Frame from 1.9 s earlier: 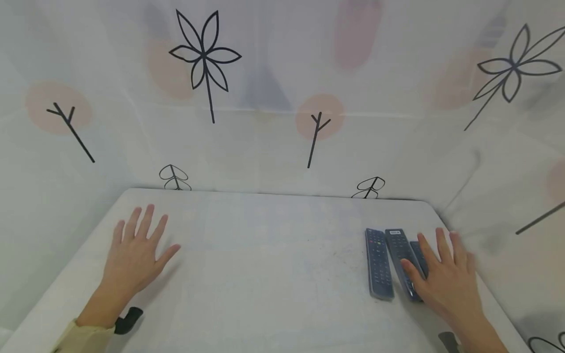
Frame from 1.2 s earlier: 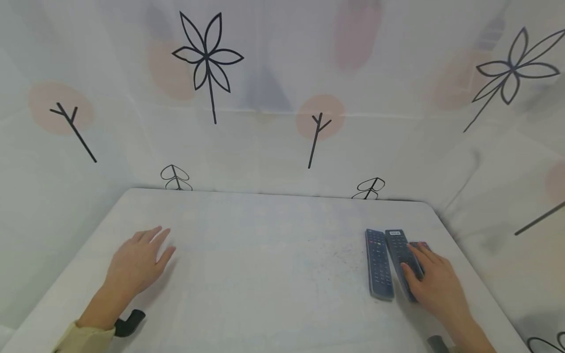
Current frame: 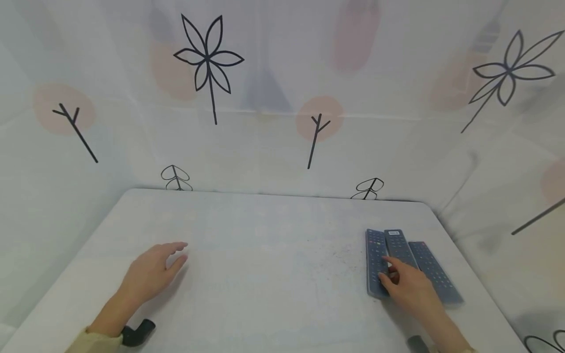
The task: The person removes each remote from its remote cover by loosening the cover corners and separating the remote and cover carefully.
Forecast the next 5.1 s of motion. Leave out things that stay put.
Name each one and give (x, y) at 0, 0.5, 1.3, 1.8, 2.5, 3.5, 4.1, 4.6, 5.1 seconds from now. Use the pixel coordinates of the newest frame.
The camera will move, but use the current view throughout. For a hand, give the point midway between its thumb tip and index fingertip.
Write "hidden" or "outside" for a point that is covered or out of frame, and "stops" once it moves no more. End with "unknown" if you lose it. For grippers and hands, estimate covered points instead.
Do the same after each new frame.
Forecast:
black remote control: (377, 264) (373, 262) (367, 260) (361, 260) (334, 268) (298, 279) (295, 282) (294, 278) (290, 273)
translucent silicone remote cover: (377, 264) (373, 262) (367, 260) (361, 260) (334, 268) (298, 279) (295, 282) (294, 278) (290, 273)
left hand: (192, 253) (199, 252) (221, 255) (235, 255) (246, 252) (274, 251) (278, 260) (276, 260) (270, 257)
right hand: (392, 269) (393, 267) (385, 267) (379, 267) (352, 273) (318, 283) (318, 281) (320, 280) (325, 276)

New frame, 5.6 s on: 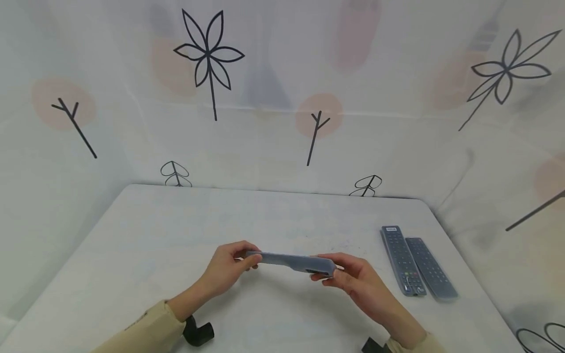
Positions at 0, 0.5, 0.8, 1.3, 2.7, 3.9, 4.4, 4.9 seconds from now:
black remote control: (290, 262) (299, 263) (299, 263) (295, 265) (291, 253) stops
left hand: (270, 257) (280, 273) (284, 276) (288, 275) (301, 232) stops
right hand: (331, 264) (330, 259) (328, 254) (317, 250) (306, 236) (307, 233) stops

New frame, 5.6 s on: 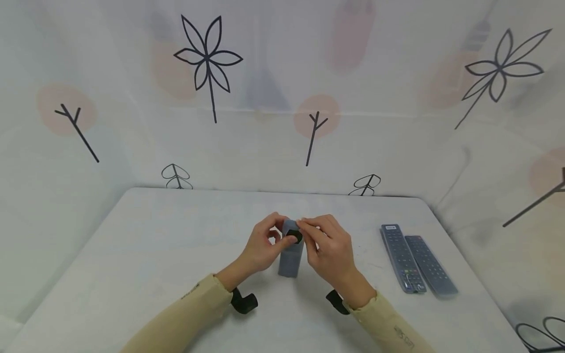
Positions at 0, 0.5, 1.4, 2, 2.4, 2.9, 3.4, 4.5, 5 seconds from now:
right hand: (308, 226) (310, 226) (313, 225) (314, 225) (313, 227) (310, 228) (308, 228) (312, 234) (306, 239)

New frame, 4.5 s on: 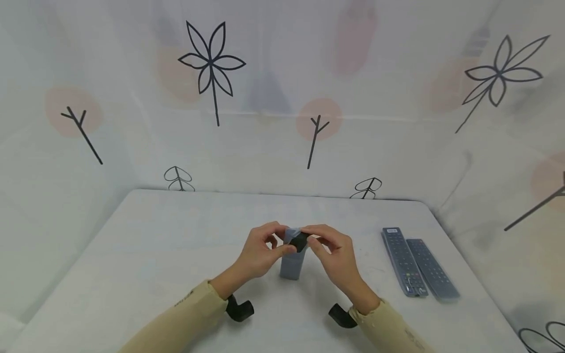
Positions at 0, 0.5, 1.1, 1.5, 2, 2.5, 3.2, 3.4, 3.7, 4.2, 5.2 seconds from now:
left hand: (302, 245) (300, 243) (295, 238) (295, 236) (290, 234) (291, 233) (290, 231) (291, 230) (291, 227) (290, 234) (290, 238)

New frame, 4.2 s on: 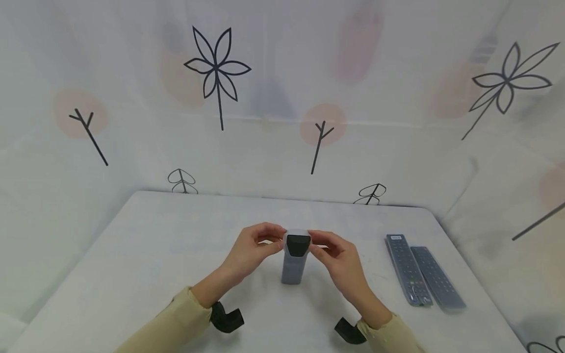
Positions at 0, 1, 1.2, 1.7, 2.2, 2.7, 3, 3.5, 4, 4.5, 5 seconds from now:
translucent silicone remote cover: (294, 264) (294, 264) (294, 264) (293, 266) (293, 269) (293, 271) stops
left hand: (293, 240) (293, 244) (293, 244) (293, 245) (294, 252) (292, 256) (291, 261) (291, 265) (290, 266) (289, 268) (289, 271)
right hand: (316, 242) (319, 244) (319, 245) (317, 246) (314, 255) (314, 260) (312, 264) (312, 265) (310, 267) (310, 270) (310, 273)

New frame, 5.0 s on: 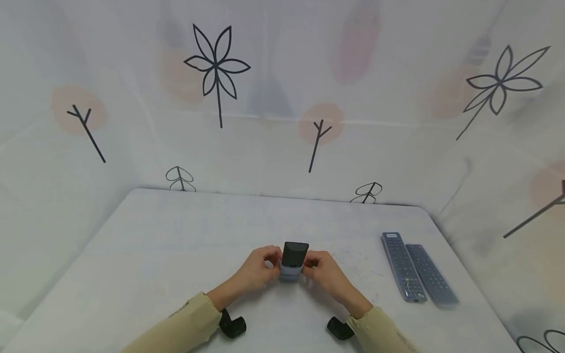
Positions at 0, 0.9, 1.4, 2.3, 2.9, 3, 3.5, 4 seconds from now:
right hand: (308, 270) (305, 271) (305, 273) (308, 266) (315, 246) (315, 244) (310, 239) (307, 235)

